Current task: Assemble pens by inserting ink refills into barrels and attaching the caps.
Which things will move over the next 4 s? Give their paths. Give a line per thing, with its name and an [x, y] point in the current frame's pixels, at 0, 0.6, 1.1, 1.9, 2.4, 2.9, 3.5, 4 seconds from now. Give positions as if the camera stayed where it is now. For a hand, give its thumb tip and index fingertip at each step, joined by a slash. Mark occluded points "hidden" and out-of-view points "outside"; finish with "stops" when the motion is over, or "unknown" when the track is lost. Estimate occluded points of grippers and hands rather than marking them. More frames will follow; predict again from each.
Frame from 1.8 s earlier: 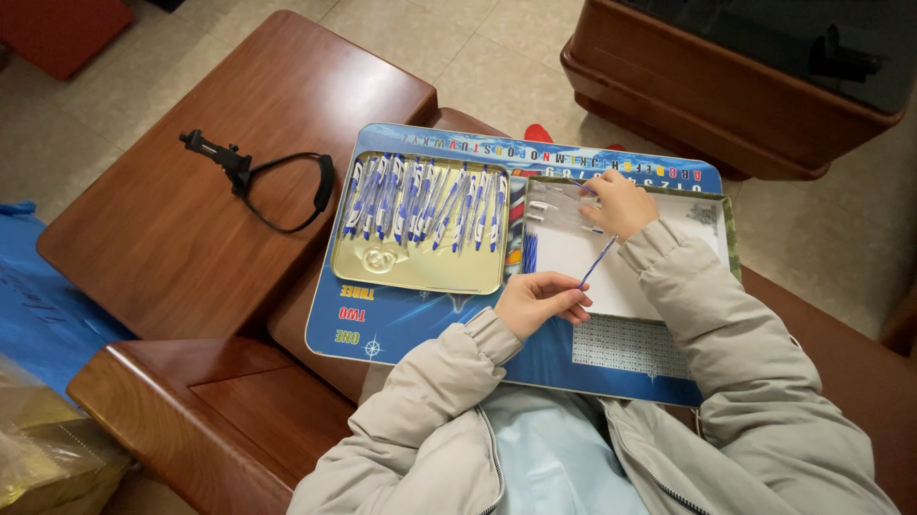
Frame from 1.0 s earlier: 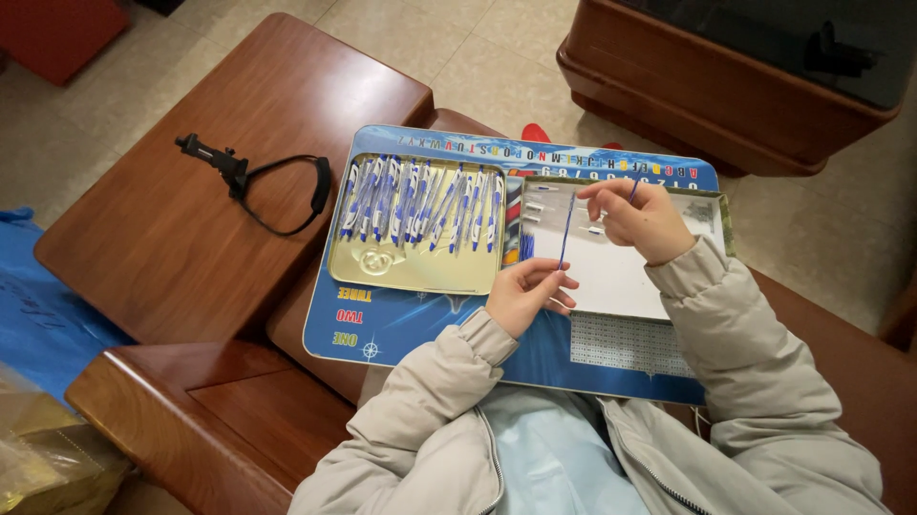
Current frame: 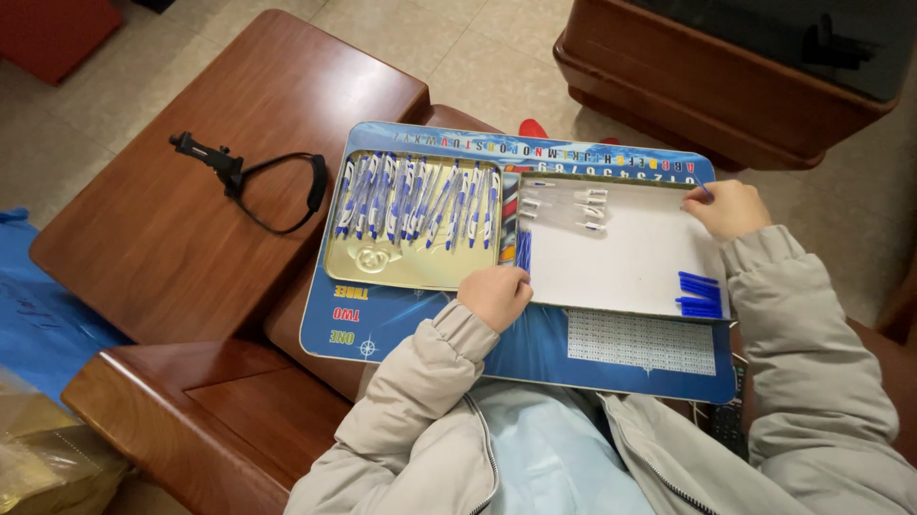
thin blue ink refill: [704, 190] [707, 190] [709, 190] [717, 183] [728, 211] [712, 229] [617, 282] [605, 286]
clear pen with white grip: [457, 209] [457, 209] [457, 209] [457, 209] [457, 209] [443, 204] [551, 250] [556, 260]
left hand: [519, 285]/[521, 296] [537, 281]/[524, 294] [552, 298]/[527, 280] [521, 266]/[511, 239] [447, 239]/[430, 234] [430, 210]/[430, 199] [504, 232]/[502, 214] [519, 236]/[504, 211]
right hand: [688, 204]/[685, 204] [711, 204]/[705, 208] [709, 193]/[708, 195] [709, 183]/[709, 186] [704, 205]/[696, 204] [681, 228]/[676, 221] [591, 278]/[579, 269] [580, 285]/[569, 264]

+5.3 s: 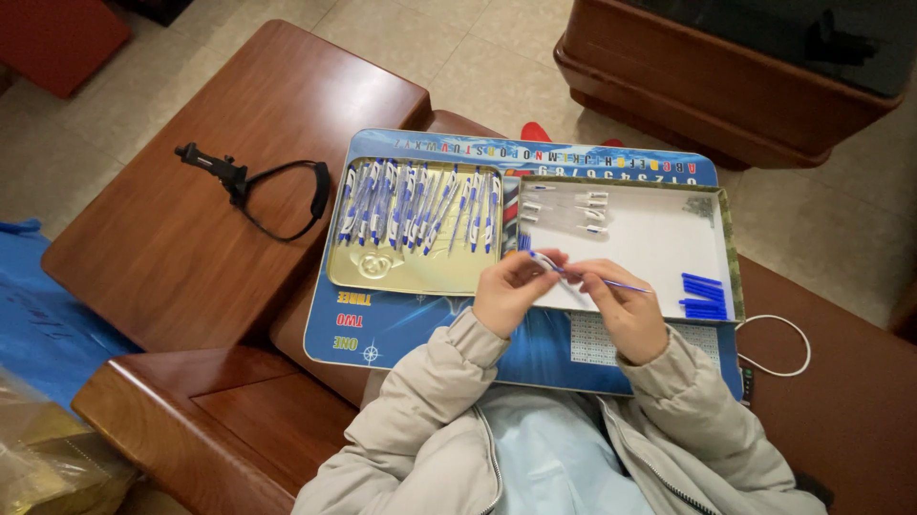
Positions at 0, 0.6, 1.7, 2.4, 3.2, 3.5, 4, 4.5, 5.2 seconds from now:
thin blue ink refill: [616, 283] [655, 265] [710, 263] [712, 294] hidden hidden [796, 176] [710, 172] [631, 168]
clear pen with white grip: [556, 269] [561, 284] [583, 316] [580, 311] [580, 280] [597, 270] [764, 149] [575, 189] [574, 195]
blue pen plunger cap: [532, 253] [558, 260] hidden [697, 295] hidden hidden hidden hidden hidden
thin blue ink refill: hidden hidden hidden hidden hidden hidden [600, 269] [608, 280] [590, 251]
left hand: [561, 276]/[555, 251] [573, 289]/[568, 268] [585, 331]/[592, 317] [582, 321]/[587, 312] [545, 266]/[546, 252] [565, 286]/[569, 282] [572, 301]/[581, 297] [575, 309]/[584, 306] [563, 289]/[568, 291]
right hand: [587, 273]/[566, 272] [633, 253]/[604, 236] [698, 269]/[694, 263] [698, 314]/[694, 309] [619, 319]/[598, 282] [590, 283]/[586, 267] [719, 177]/[705, 166] [599, 201]/[603, 191] [603, 181]/[586, 192]

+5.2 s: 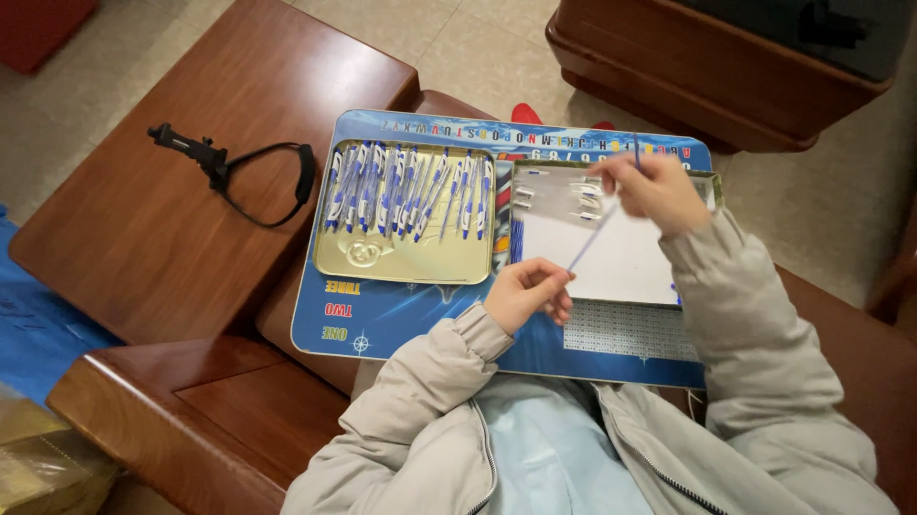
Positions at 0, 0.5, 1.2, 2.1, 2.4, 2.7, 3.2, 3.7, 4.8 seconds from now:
thin blue ink refill: [638, 152] [693, 138] [721, 170] [552, 264] [546, 267] [548, 261] [655, 226] [610, 244] [621, 256]
thin blue ink refill: [592, 237] [555, 254] [533, 251] [533, 251] [533, 251] [533, 251] hidden hidden hidden
clear pen with white grip: [450, 197] [450, 197] [450, 197] [450, 197] [439, 196] [439, 196] [597, 251] [555, 254] [555, 246]
blue pen plunger cap: hidden hidden hidden hidden hidden hidden [630, 226] [561, 235] [538, 234]
left hand: [566, 277]/[571, 279] [553, 271]/[542, 277] [537, 277]/[517, 281] [449, 230]/[441, 218] [457, 235]/[440, 230] [448, 235]/[436, 235] [566, 277]/[567, 260] [562, 254]/[560, 238] [562, 249]/[551, 228]
right hand: [609, 166]/[591, 177] [653, 155]/[649, 152] [701, 186]/[706, 176] [548, 273]/[543, 267] [545, 276]/[537, 269] [542, 270]/[536, 267] [624, 233]/[613, 223] [599, 234]/[572, 225] [593, 242]/[569, 245]

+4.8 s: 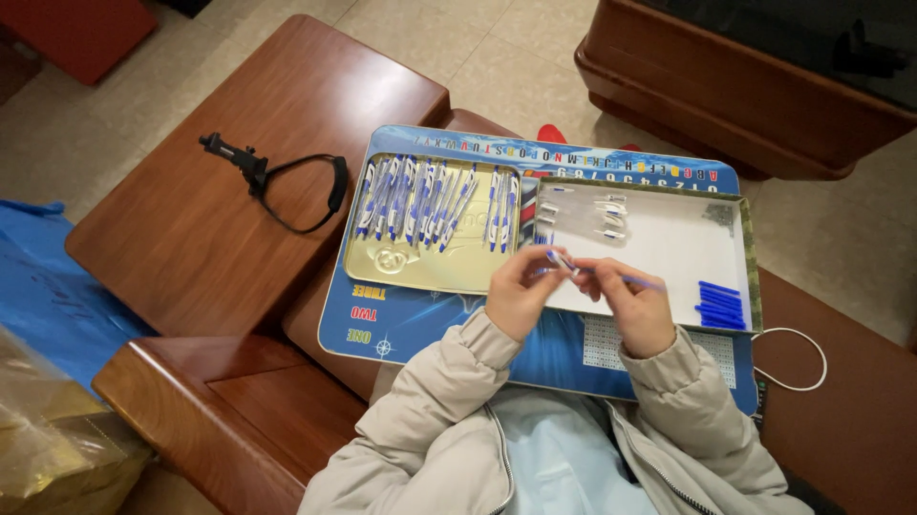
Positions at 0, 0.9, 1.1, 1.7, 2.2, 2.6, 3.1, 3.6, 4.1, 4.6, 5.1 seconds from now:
thin blue ink refill: [630, 279] [635, 272] [653, 278] [727, 286] [722, 293] [728, 289] hidden hidden hidden hidden [657, 160]
clear pen with white grip: [566, 266] [583, 277] [585, 286] [588, 294] [586, 293] [578, 292] [590, 273] [623, 243] [634, 133] [583, 186] [576, 192]
blue pen plunger cap: [549, 253] [590, 267] [606, 272] [704, 290] [714, 304] [713, 300] hidden hidden hidden hidden hidden
thin blue ink refill: hidden hidden hidden hidden hidden hidden hidden [584, 275] [617, 288] [625, 287] [576, 234]
left hand: [572, 269]/[562, 248] [590, 289]/[579, 268] [593, 297]/[587, 277] [589, 304]/[596, 296] [589, 304]/[594, 296] [585, 297]/[587, 288] [555, 262]/[559, 247] [576, 286]/[584, 278] [590, 308]/[600, 305] [589, 309]/[599, 308] [558, 270]/[554, 272]
right hand: [603, 264]/[579, 266] [597, 274]/[591, 256] [610, 271]/[604, 264] [706, 302]/[701, 291] [708, 315]/[703, 309] [708, 302]/[709, 299] [627, 304]/[620, 275] [621, 250]/[626, 236] [656, 176]/[636, 162] [586, 200]/[584, 183] [619, 173]/[607, 167]

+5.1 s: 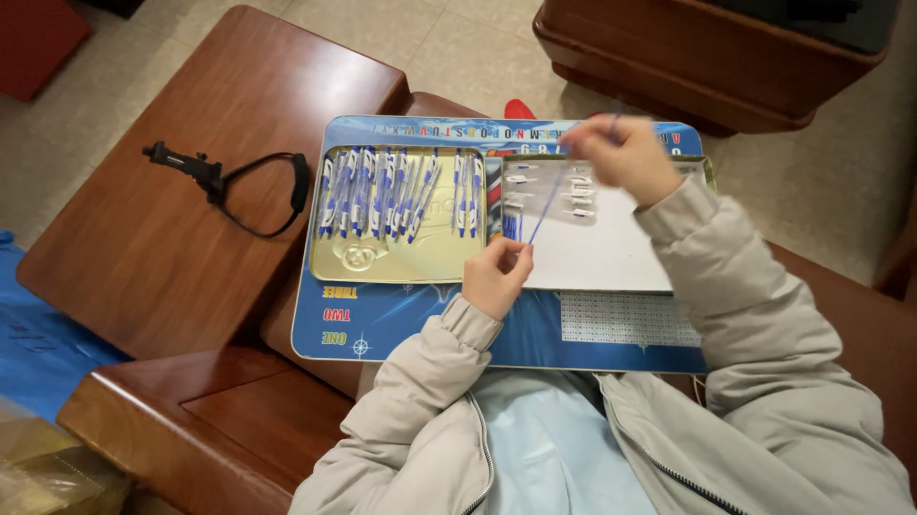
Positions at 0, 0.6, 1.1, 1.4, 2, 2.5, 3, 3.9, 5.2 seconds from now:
thin blue ink refill: [615, 126] [706, 141] [702, 164] [576, 228] [541, 247] [591, 238] [605, 237] [582, 268] [685, 220]
thin blue ink refill: [545, 210] [521, 244] [532, 251] [532, 251] [532, 251] hidden hidden hidden hidden
clear pen with white grip: [460, 195] [460, 195] [460, 195] [460, 195] [451, 191] [423, 191] [580, 248] [525, 238] [560, 271]
blue pen plunger cap: hidden hidden hidden hidden hidden hidden [612, 227] [493, 216] [627, 242]
left hand: [528, 250]/[526, 252] [519, 270]/[508, 279] [520, 259]/[503, 269] [480, 234]/[468, 243] [454, 229]/[450, 218] [421, 219]/[426, 212] [546, 265]/[555, 249] [519, 237]/[513, 224] [565, 285]/[563, 276]
right hand: [579, 144]/[565, 138] [697, 151]/[692, 148] [697, 169]/[697, 160] [577, 238]/[566, 225] [538, 254]/[531, 248] [572, 240]/[562, 229] [584, 245]/[580, 237] [549, 253]/[537, 245] [649, 228]/[634, 230]

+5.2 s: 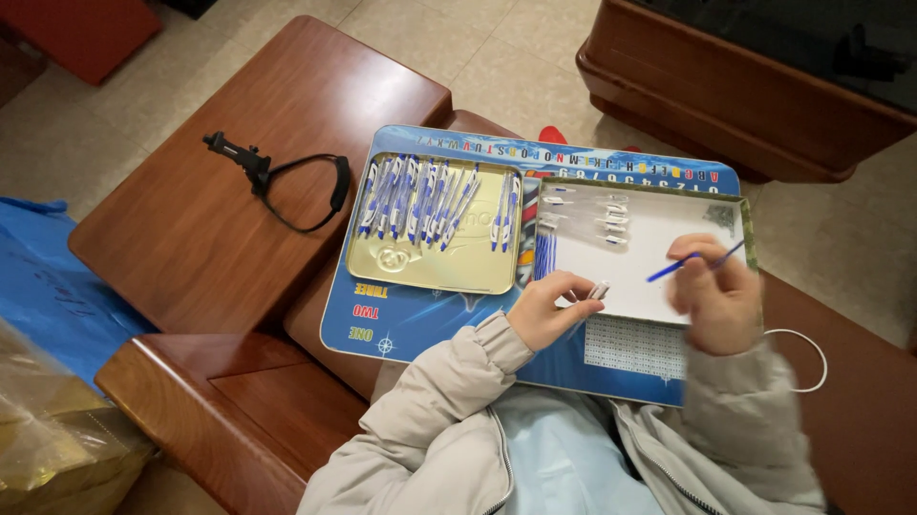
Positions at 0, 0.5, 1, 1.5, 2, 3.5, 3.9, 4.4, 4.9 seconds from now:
thin blue ink refill: [726, 255] [733, 263] [730, 268] [716, 265] [660, 289] [610, 168] [658, 169] [741, 189] [751, 203]
clear pen with white grip: [593, 293] [584, 284] [582, 284] [582, 293] [609, 277] [576, 191] stops
blue pen plunger cap: [666, 270] [716, 289] [716, 289] [716, 289] hidden hidden hidden hidden hidden
thin blue ink refill: hidden hidden hidden hidden hidden [592, 265] [557, 255] [550, 265] [558, 273]
left hand: [598, 307]/[596, 298] [591, 293]/[587, 285] [588, 293]/[586, 285] [586, 291]/[595, 282] [565, 268]/[576, 258] [576, 288]/[588, 288] [562, 276]/[552, 296] [552, 286]/[531, 298] [523, 254]/[504, 269]
right hand: [690, 259]/[674, 260] [724, 282]/[730, 274] [715, 289]/[725, 290] [706, 280]/[705, 271] [647, 301]/[639, 276] [596, 179]/[600, 169] [634, 178]/[624, 175] [729, 198]/[733, 189] [746, 214]/[747, 209]

